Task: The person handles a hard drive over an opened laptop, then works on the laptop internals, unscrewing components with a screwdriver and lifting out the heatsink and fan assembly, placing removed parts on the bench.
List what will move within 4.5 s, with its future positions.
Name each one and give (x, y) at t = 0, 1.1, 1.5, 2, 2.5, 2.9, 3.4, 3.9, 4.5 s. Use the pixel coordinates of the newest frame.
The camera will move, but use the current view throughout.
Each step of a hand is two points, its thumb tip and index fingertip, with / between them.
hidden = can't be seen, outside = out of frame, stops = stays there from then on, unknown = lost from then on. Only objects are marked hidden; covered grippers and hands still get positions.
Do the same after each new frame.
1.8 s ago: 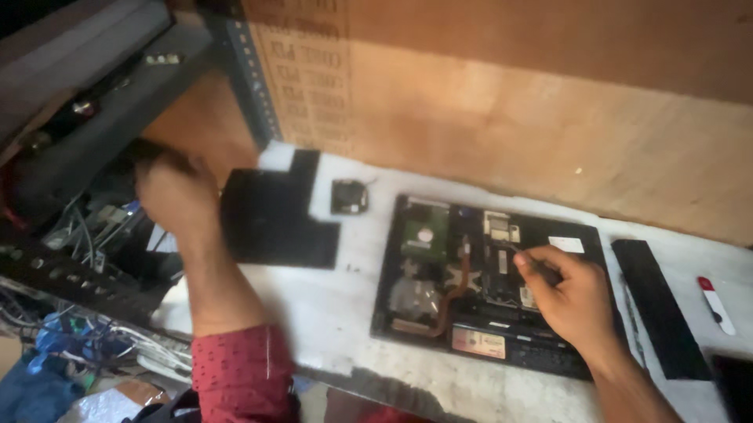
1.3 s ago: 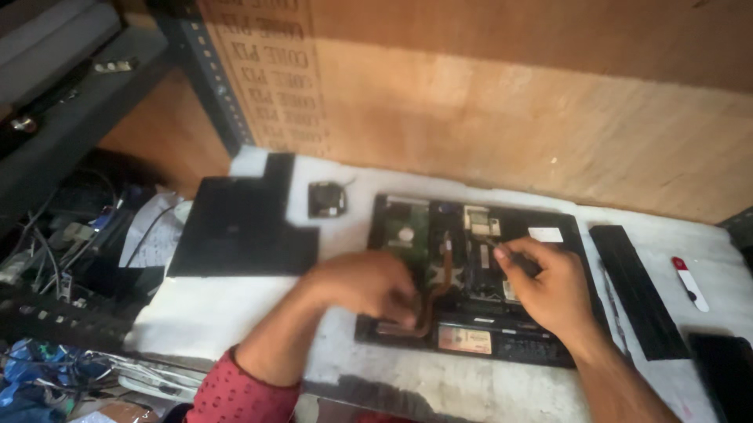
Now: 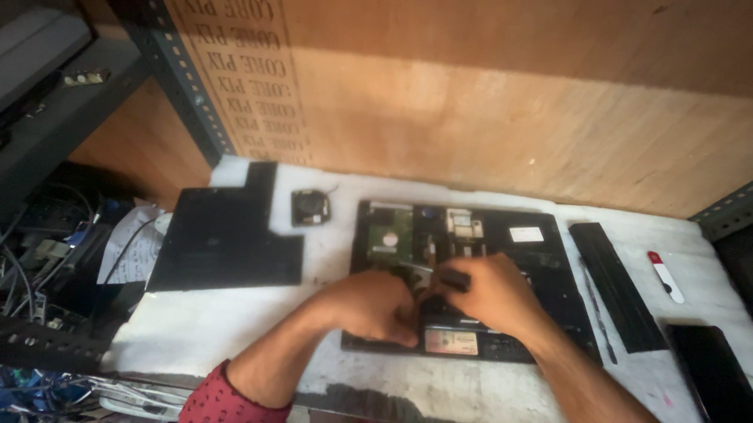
copper heat pipe heatsink: (427, 280) (433, 280) (432, 268) (426, 254) (419, 239) (429, 246) (434, 258) stops
dark-handled screwdriver: (449, 278) (461, 279) (460, 268) (537, 247) (532, 241) (536, 246) (529, 244) (528, 241) (531, 238)
left hand: (409, 343)/(401, 340) (427, 300)/(411, 303) (426, 276)/(413, 286) (417, 265)/(416, 275) (391, 245)/(394, 268) (402, 253)/(402, 277) (409, 264)/(408, 285) stops
right hand: (439, 290)/(438, 271) (450, 293)/(448, 266) (454, 279)/(449, 256) (509, 251)/(509, 224) (513, 250)/(504, 231) (505, 255)/(495, 244) (498, 256)/(486, 249) (501, 257)/(490, 260) (503, 256)/(502, 264)

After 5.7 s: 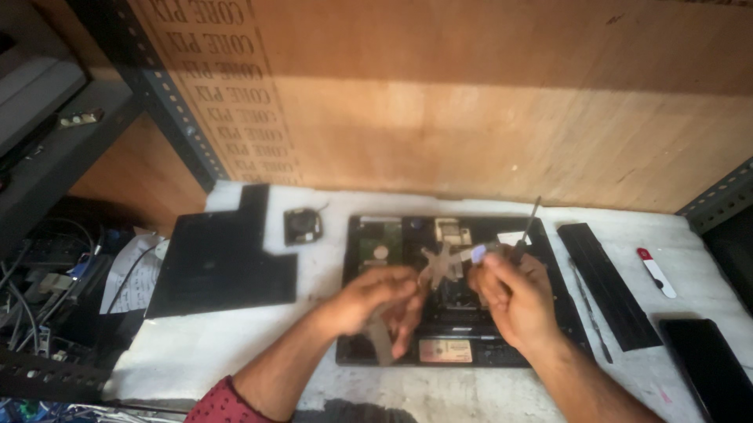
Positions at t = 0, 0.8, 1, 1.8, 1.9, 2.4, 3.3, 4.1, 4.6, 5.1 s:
copper heat pipe heatsink: (434, 271) (443, 275) (410, 246) (262, 214) (252, 215) (244, 230) (246, 236) (244, 242) stops
dark-handled screwdriver: (522, 243) (496, 249) (511, 239) (537, 229) (540, 229) (552, 231) (550, 226) (548, 212) stops
left hand: (411, 284)/(410, 306) (419, 287)/(422, 306) (391, 261)/(393, 277) (268, 216)/(257, 225) (258, 216)/(246, 225) (253, 227)/(240, 253) (254, 235)/(238, 237) (390, 257)/(374, 213) (373, 224)/(369, 224) (371, 214)/(373, 211)
right hand: (492, 260)/(490, 274) (465, 278)/(473, 262) (501, 262)/(486, 251) (525, 242)/(510, 251) (530, 241)/(513, 249) (568, 252)/(529, 253) (562, 243)/(533, 236) (541, 217)/(539, 235) (548, 217)/(545, 241) (548, 216)/(546, 246)

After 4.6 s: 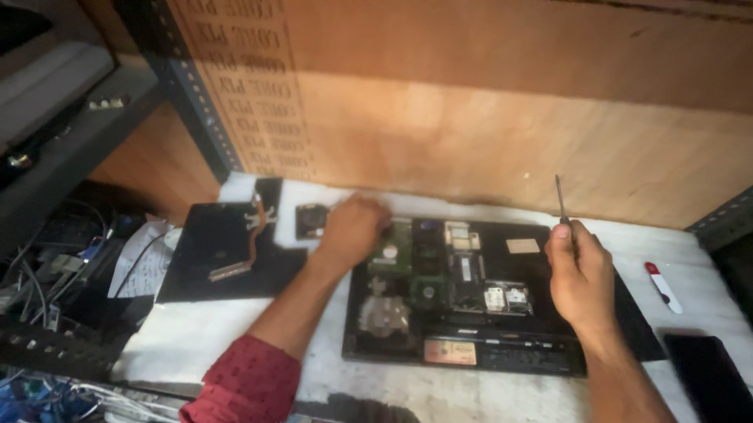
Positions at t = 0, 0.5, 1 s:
dark-handled screwdriver: (564, 220) (560, 222) (542, 219)
left hand: (383, 224)/(379, 224) (381, 214)/(383, 210) (399, 225)/(402, 220)
right hand: (560, 225)/(555, 250) (559, 225)/(556, 255) (546, 225)/(538, 248)

